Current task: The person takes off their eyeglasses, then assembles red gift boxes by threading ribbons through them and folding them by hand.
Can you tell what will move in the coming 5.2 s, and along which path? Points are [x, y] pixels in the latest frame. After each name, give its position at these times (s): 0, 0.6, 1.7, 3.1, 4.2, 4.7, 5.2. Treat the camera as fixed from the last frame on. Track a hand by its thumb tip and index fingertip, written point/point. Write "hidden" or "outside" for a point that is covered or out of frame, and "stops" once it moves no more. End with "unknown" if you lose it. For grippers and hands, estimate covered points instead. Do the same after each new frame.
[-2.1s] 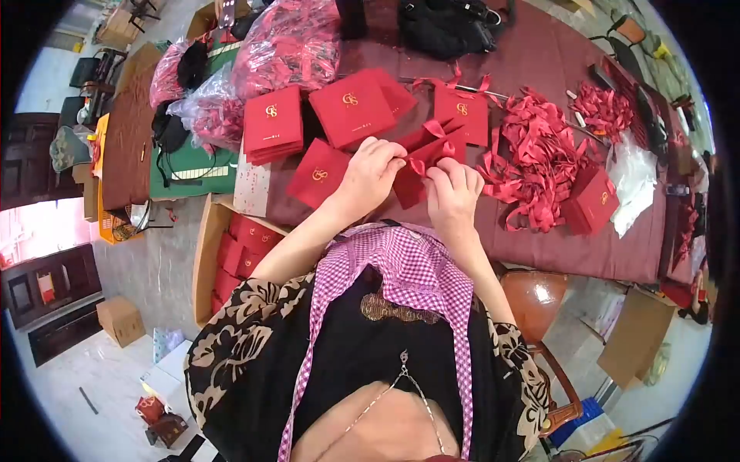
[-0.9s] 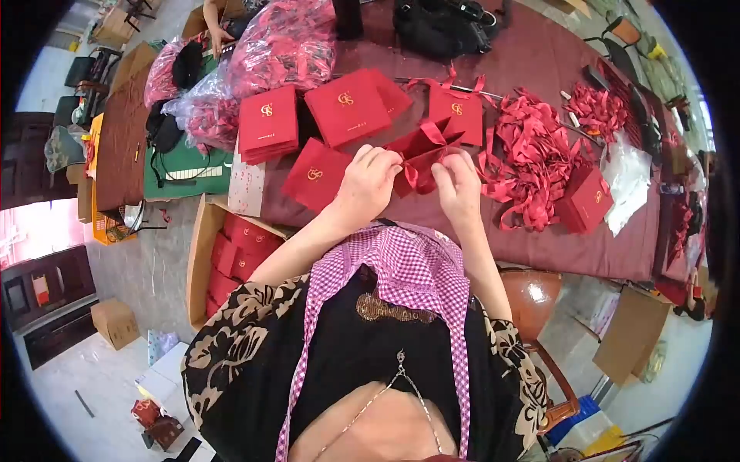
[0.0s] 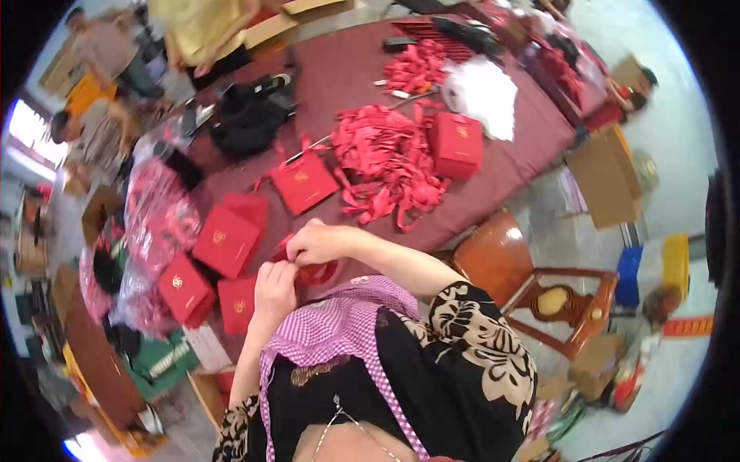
red paper gift bag with gold logo: [308, 266] [334, 270] [302, 257] [284, 269] [266, 277] [270, 271] [268, 268]
red satin ribbon handle: [318, 273] [342, 278] [282, 238] hidden hidden hidden hidden
red satin ribbon handle: hidden hidden hidden [341, 181] [318, 229] [317, 218] [267, 266]
left hand: [291, 277]/[293, 269] [310, 281]/[313, 278] [258, 255]/[260, 248] [260, 268]/[257, 260] [240, 276]/[236, 268] [244, 273]/[240, 262] [252, 271]/[247, 258]
right hand: [298, 263]/[295, 260] [304, 236]/[302, 233] [330, 273]/[311, 259] [347, 198]/[350, 192] [321, 226]/[318, 220] [312, 213]/[308, 208] [273, 267]/[270, 263]

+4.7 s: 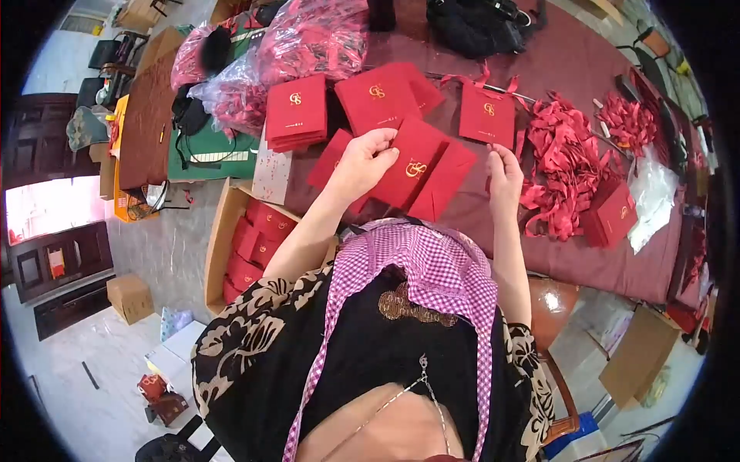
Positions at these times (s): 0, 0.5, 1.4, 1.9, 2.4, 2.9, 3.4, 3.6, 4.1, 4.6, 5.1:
red paper gift bag with gold logo: [422, 170] [430, 168] [427, 173] [432, 200] [421, 206] [431, 178] [416, 195] [427, 190] [440, 166] [448, 171] [442, 171]
red satin ribbon handle: hidden hidden hidden hidden hidden hidden [395, 182] [403, 164] hidden hidden hidden
red satin ribbon handle: [491, 162] [436, 168] [438, 164] [442, 180] [445, 195] [449, 211] [423, 169] [448, 169] [434, 138] [452, 158] [490, 166]
left hand: [395, 150]/[398, 135] [408, 155]/[411, 139] [416, 168]/[422, 147] [429, 185]/[425, 176] [427, 186]/[423, 186] [429, 200]/[423, 194] [387, 135]/[390, 133] [394, 148]/[394, 138] [408, 164]/[404, 156] [418, 164]/[420, 158] [409, 159]/[410, 157]
right hand: [492, 154]/[490, 146] [439, 173]/[443, 169] [439, 167]/[444, 170] [438, 173]/[445, 176] [446, 179]/[451, 191] [453, 188]/[444, 172] [461, 195]/[459, 187] [467, 176]/[466, 165] [495, 151]/[497, 148] [463, 194]/[471, 187] [519, 200]/[514, 185]

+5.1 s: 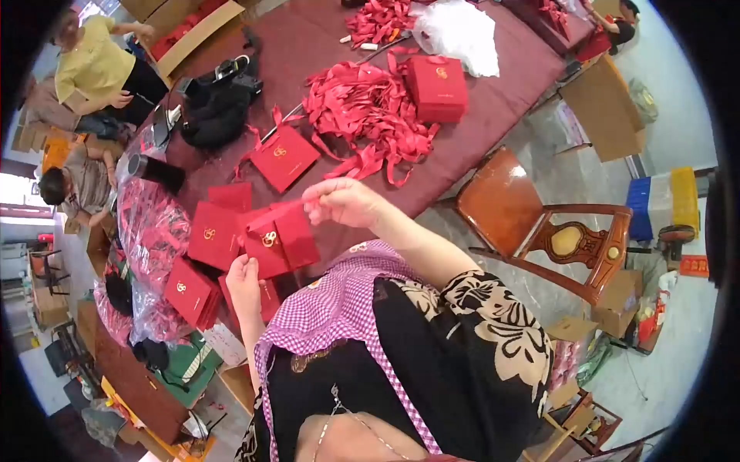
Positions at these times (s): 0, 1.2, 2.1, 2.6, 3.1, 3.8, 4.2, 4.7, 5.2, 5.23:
red paper gift bag with gold logo: [279, 238] [327, 203] [361, 194] [353, 185] [319, 186] [291, 203] [286, 205] [288, 206] [304, 199] [308, 198]
red satin ribbon handle: [277, 210] [316, 193] [354, 186] [347, 177] [314, 173] [286, 192] [281, 196] [282, 196] [301, 196] [307, 193]
left hand: [251, 258]/[253, 255] [290, 232]/[294, 221] [328, 216]/[328, 211] [316, 211]/[315, 206] [293, 221]/[289, 208] [279, 242]/[275, 225] [275, 244]/[269, 228] [276, 246]/[271, 231] [289, 242]/[288, 228] [292, 241]/[292, 227]
right hand: [322, 199]/[306, 196] [311, 236]/[317, 230] [340, 227]/[348, 220] [333, 223]/[341, 217] [321, 222]/[325, 218] [297, 238]/[298, 232] [288, 238]/[292, 233] [288, 239]/[292, 234] [309, 246]/[314, 238] [311, 245]/[316, 236]

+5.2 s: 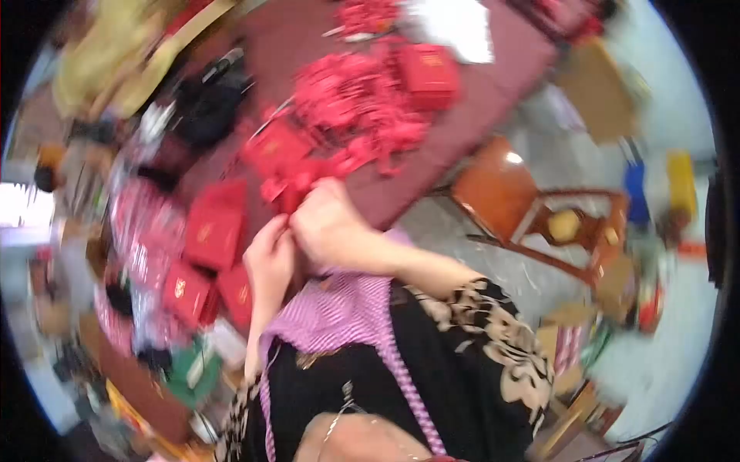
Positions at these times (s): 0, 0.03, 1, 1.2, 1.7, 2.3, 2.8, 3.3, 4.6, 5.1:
red paper gift bag with gold logo: [297, 188] [302, 187] [371, 189] [367, 188] [318, 193] [292, 202] [305, 195] [353, 183] [362, 207] [368, 224]
red satin ribbon handle: [295, 185] [301, 182] [367, 184] [360, 182] [317, 176] [285, 189] [302, 187] [352, 181] [353, 206] [333, 216]
left hand: [285, 232]/[283, 218] [288, 231]/[286, 217] [335, 217]/[334, 207] [331, 215]/[331, 208] [295, 223]/[289, 211] [275, 238]/[271, 223] [285, 240]/[281, 228] [324, 221]/[325, 212] [327, 240]/[328, 234] [326, 241]/[321, 242]
right hand: [304, 234]/[309, 226] [306, 234]/[311, 225] [353, 222]/[361, 218] [346, 221]/[354, 217] [322, 217]/[325, 214] [297, 236]/[296, 230] [305, 241]/[307, 232] [338, 227]/[346, 221] [347, 254]/[356, 242] [346, 251]/[346, 245]

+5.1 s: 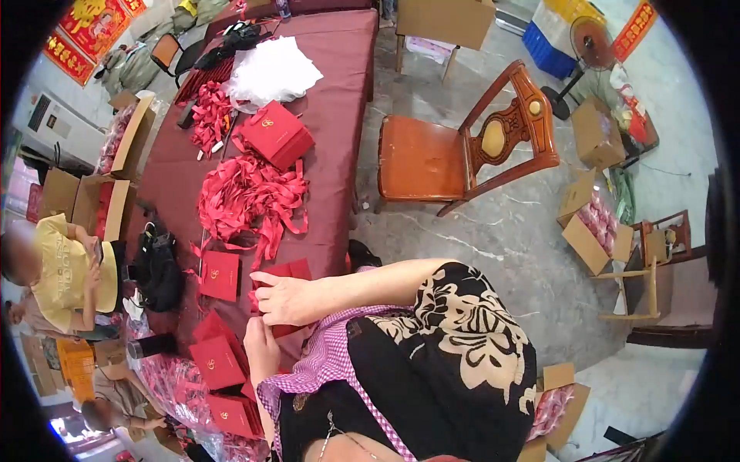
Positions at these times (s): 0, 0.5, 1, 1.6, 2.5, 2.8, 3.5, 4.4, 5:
red paper gift bag with gold logo: [284, 289] [286, 304] [280, 316] [280, 312] [285, 308] [287, 309] [253, 294] [245, 304] [256, 318]
red satin ribbon handle: hidden hidden hidden hidden hidden hidden hidden [206, 321] [233, 331]
red satin ribbon handle: [254, 301] [246, 333] [237, 330] [245, 309] [253, 297] [246, 295] hidden [205, 291] [229, 315]
left hand: [265, 321]/[265, 324] [211, 329]/[220, 329] [208, 327]/[214, 323] [259, 317]/[259, 307] [274, 313]/[273, 305] [274, 315]/[271, 303] [227, 314]/[229, 308] [214, 337]/[230, 321] [223, 311]/[231, 306]
right hand: [278, 319]/[276, 316] [282, 330]/[281, 325] [277, 328]/[274, 321] [256, 307]/[256, 294] [253, 308]/[243, 300] [249, 303]/[238, 299] [273, 255]/[266, 245] [270, 302]/[248, 303] [277, 319]/[260, 325]

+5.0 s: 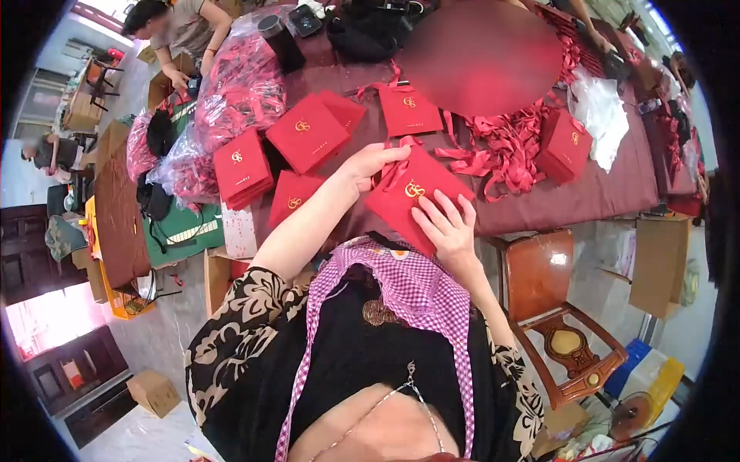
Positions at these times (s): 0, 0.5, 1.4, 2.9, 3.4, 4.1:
red paper gift bag with gold logo: [419, 199] [410, 196] [397, 107] [402, 101] stops
red paper gift bag with gold logo: [294, 202] [294, 202] [294, 202] [306, 207] [298, 213] [333, 198]
red satin ribbon handle: [391, 171] [374, 163] [376, 88] [387, 70] stops
red satin ribbon handle: [402, 156] [366, 157] [386, 80] [403, 68] stops
left hand: [403, 147]/[411, 154] [371, 154]/[374, 161] [280, 216]/[281, 217] [284, 209]/[274, 210] [278, 215]/[267, 209] [313, 199]/[302, 189]
right hand: [431, 228]/[419, 210] [433, 219]/[418, 197] [404, 135]/[395, 107] [434, 168]/[434, 162] [455, 140]/[459, 140] [468, 143]/[469, 137]

